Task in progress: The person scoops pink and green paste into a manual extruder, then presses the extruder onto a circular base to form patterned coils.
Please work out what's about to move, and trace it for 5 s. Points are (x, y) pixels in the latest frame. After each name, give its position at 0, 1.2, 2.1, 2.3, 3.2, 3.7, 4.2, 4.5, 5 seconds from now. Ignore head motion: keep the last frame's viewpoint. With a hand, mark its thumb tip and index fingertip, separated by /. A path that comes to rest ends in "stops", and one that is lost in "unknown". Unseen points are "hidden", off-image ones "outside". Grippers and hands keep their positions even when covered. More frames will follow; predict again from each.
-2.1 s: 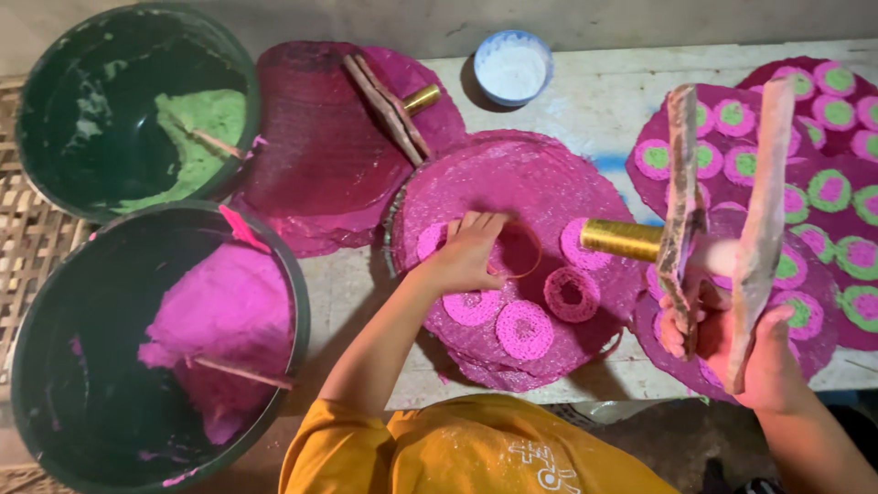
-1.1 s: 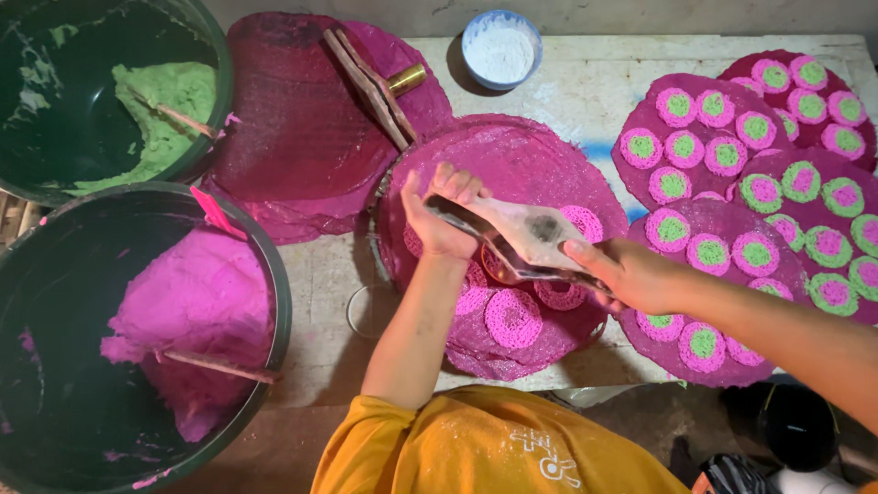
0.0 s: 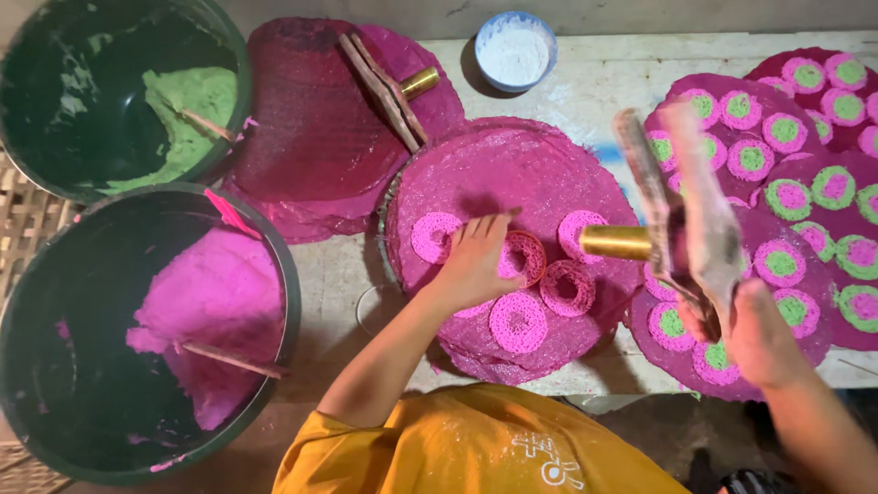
wooden hand extruder with brass nozzle: (679, 244) outside outside outside outside (61, 383) (75, 371) (58, 378) (28, 365)
orange ring mold: (517, 259) (490, 200) stops
wooden scooping stick with pink paste: (230, 360) (230, 360) (230, 360) (230, 360) (201, 352) (105, 329) (116, 360) (126, 387) (111, 379)
left hand: (523, 280)/(512, 212) outside/(598, 466) outside (27, 451)/(21, 429) (16, 387)/outside (94, 399)/(35, 365) (109, 381)/(47, 331) (102, 380)/(49, 347) (71, 368)/(18, 336)
right hand: (758, 286)/(688, 311) outside/(645, 433) (116, 361)/(55, 376) (115, 370)/(92, 326) (208, 356)/(218, 345) (77, 385)/(87, 369) (84, 410)/(88, 388) (107, 415)/(99, 395) (103, 399)/(95, 375)

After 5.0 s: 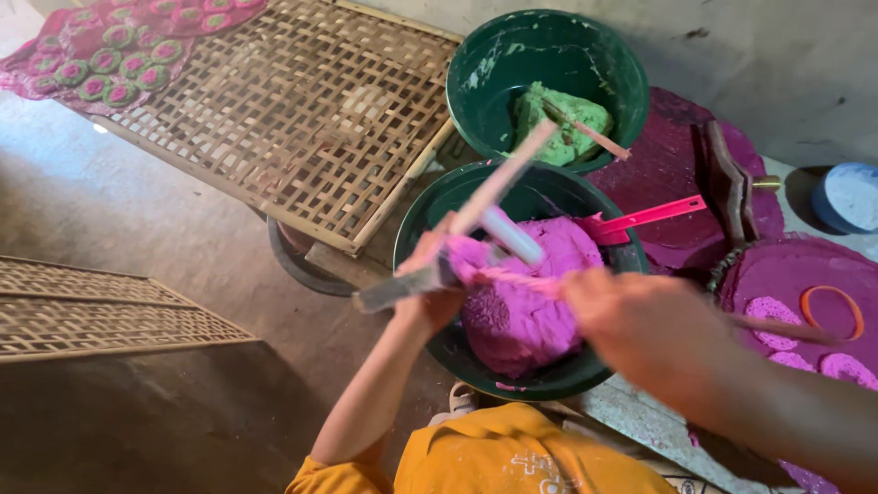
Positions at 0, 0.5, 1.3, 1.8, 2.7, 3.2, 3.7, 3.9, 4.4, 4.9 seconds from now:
wooden hand extruder with brass nozzle: (460, 254) (459, 215) (555, 264) (847, 452) outside outside outside (877, 418) (860, 343) (832, 343)
orange ring mold: (831, 314) (831, 314) (831, 314) (831, 314) (831, 314) (831, 314) (738, 368) (726, 368) stops
wooden scooping stick with pink paste: (645, 302) (531, 297) (577, 322) stops
round tray with magenta mesh: (809, 329) (809, 329) (809, 329) (809, 329) (790, 372) (818, 382) (809, 382) stops
left hand: (487, 273)/(469, 229) (473, 231)/(455, 199) (550, 316)/(556, 297) (797, 475)/(830, 439) (775, 274)/(746, 252) (741, 383)/(771, 336) (763, 389)/(769, 374) (801, 300)/(836, 290) (739, 248)/(760, 248) (721, 252)/(735, 258)
right hand: (595, 313)/(577, 290) (556, 314)/(542, 277) (661, 319)/(643, 243) outside outside outside outside outside/(856, 470) outside outside

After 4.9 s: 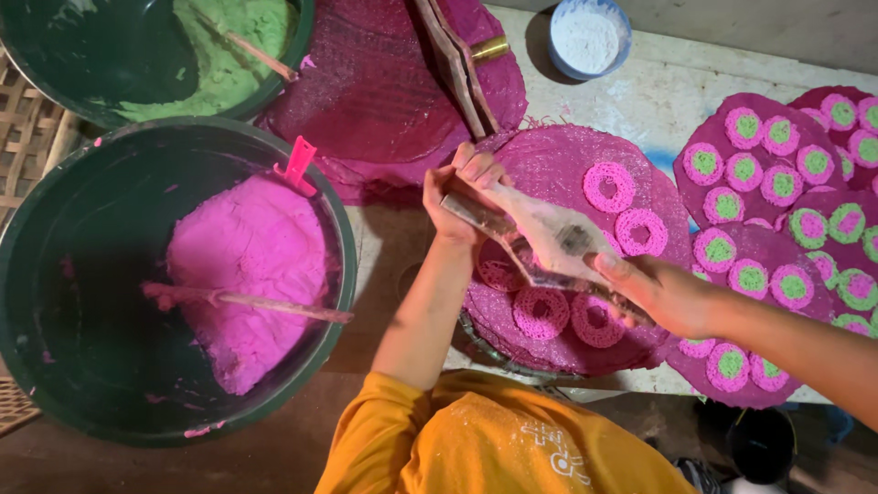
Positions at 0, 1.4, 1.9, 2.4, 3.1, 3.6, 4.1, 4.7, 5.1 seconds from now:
wooden hand extruder with brass nozzle: (549, 244) (786, 297) (764, 298) (591, 219) (578, 209) (679, 226) (800, 276) (716, 255) (622, 166)
orange ring mold: (499, 263) (534, 250) (574, 240) (562, 242) (562, 242) (562, 242) (579, 191) (587, 186) (572, 186)
left hand: (438, 167)/(455, 170) (541, 285)/(538, 201) (593, 248)/(585, 165) (479, 124)/(512, 145) (477, 120)/(496, 142) (563, 195)/(568, 166) (570, 223)/(568, 144) (608, 181)/(600, 127) (552, 53)/(558, 80)
right hand: (600, 256)/(613, 310) outside/(731, 335) (848, 368)/(726, 350) (639, 233)/(642, 288) (616, 225)/(611, 250) (734, 251)/(701, 291) (859, 337)/(741, 328) (785, 303)/(697, 320) (673, 171)/(664, 228)

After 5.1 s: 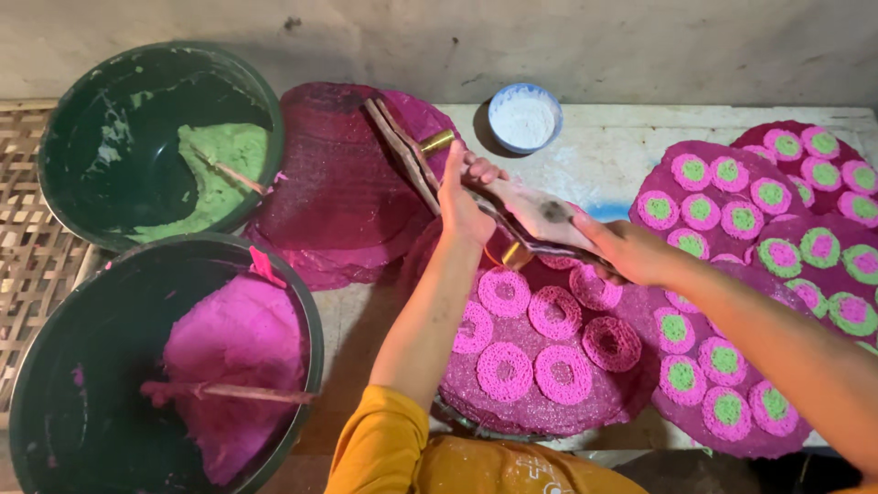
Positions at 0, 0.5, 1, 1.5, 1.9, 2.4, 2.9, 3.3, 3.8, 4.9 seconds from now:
wooden hand extruder with brass nozzle: (538, 224) (530, 224) (518, 225) (631, 208) (726, 294) (767, 344) (603, 372) outside outside (2, 444)
orange ring mold: (505, 244) (505, 244) (505, 244) (519, 239) (519, 231) (462, 252) (455, 248) stops
wooden scooping stick with pink paste: (240, 392) (240, 392) (240, 392) (240, 392) (240, 392) (240, 392) (240, 392) (240, 392) (240, 392) (212, 313)
left hand: (455, 147)/(467, 166) (450, 169)/(457, 186) (447, 165)/(451, 180) (527, 223)/(501, 188) (533, 246)/(488, 196) (474, 257)/(439, 218) (558, 411)/(553, 340) outside outside (33, 423)/(6, 428)
right hand: (582, 221)/(596, 271) (563, 222)/(583, 252) (553, 226)/(575, 261) (676, 234)/(653, 274) (754, 345)/(689, 358) (800, 399)/(726, 389) (634, 415)/(619, 400) outside outside (218, 332)/(223, 328)

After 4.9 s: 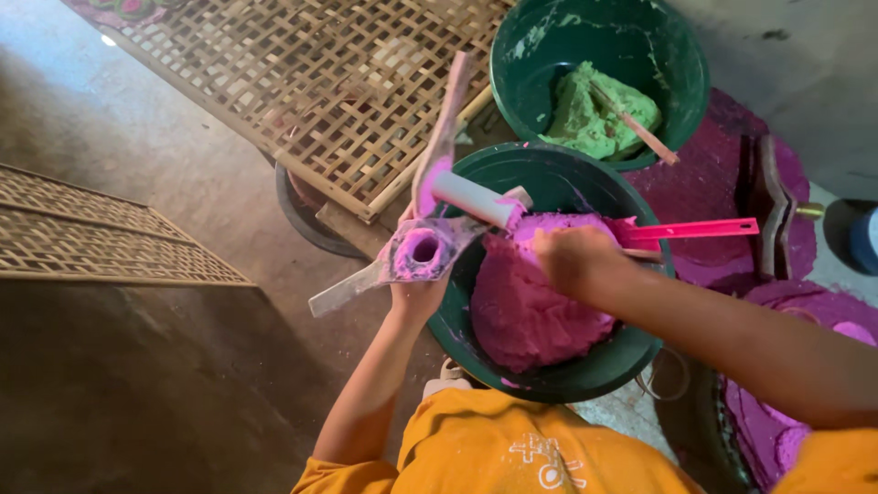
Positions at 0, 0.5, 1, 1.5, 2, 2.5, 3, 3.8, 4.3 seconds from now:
wooden hand extruder with brass nozzle: (432, 240) (441, 238) (475, 237) (505, 257) (500, 261) (499, 266) (491, 245) (466, 242) (477, 237)
wooden scooping stick with pink paste: (583, 247) (551, 312) (675, 311) (644, 291) (636, 306) (633, 321) (651, 280) (659, 276) (647, 288)
left hand: (458, 241)/(447, 232) (463, 244)/(451, 233) (493, 243)/(484, 215) (517, 300)/(517, 241) (518, 292)/(516, 223) (510, 283)/(511, 244) (503, 272)/(503, 219) (494, 264)/(485, 213) (482, 252)/(474, 204)
right hand: (552, 260)/(553, 259) (537, 320)/(538, 312) (684, 326)/(650, 307) (569, 309)/(570, 300) (556, 308)/(561, 298) (556, 314)/(556, 294) (577, 297)/(571, 277) (612, 283)/(600, 256) (601, 300)/(590, 281)

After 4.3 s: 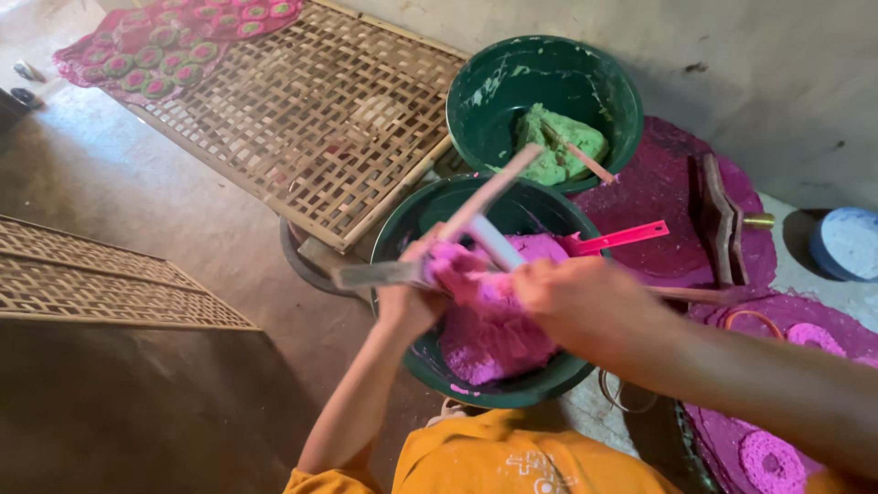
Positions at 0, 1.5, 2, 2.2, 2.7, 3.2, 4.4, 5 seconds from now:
wooden hand extruder with brass nozzle: (446, 261) (573, 308) (698, 449) (740, 445) outside outside (789, 372) (794, 395)
wooden scooping stick with pink paste: (597, 288) (469, 343) stops
round tray with magenta mesh: (785, 391) (785, 391) (785, 391) (785, 391) (778, 429) (783, 449) stops
left hand: (451, 273)/(439, 232) (542, 355)/(560, 330) (672, 465)/(680, 436) (728, 481)/(741, 452) (698, 325)/(686, 305) (708, 384)/(681, 338) (691, 283)/(707, 287) (703, 299)/(733, 304)
right hand: (548, 298)/(539, 284) (694, 290)/(639, 222) outside/(805, 472) outside/(863, 432) outside outside (855, 408)/(838, 458) (859, 436)/outside

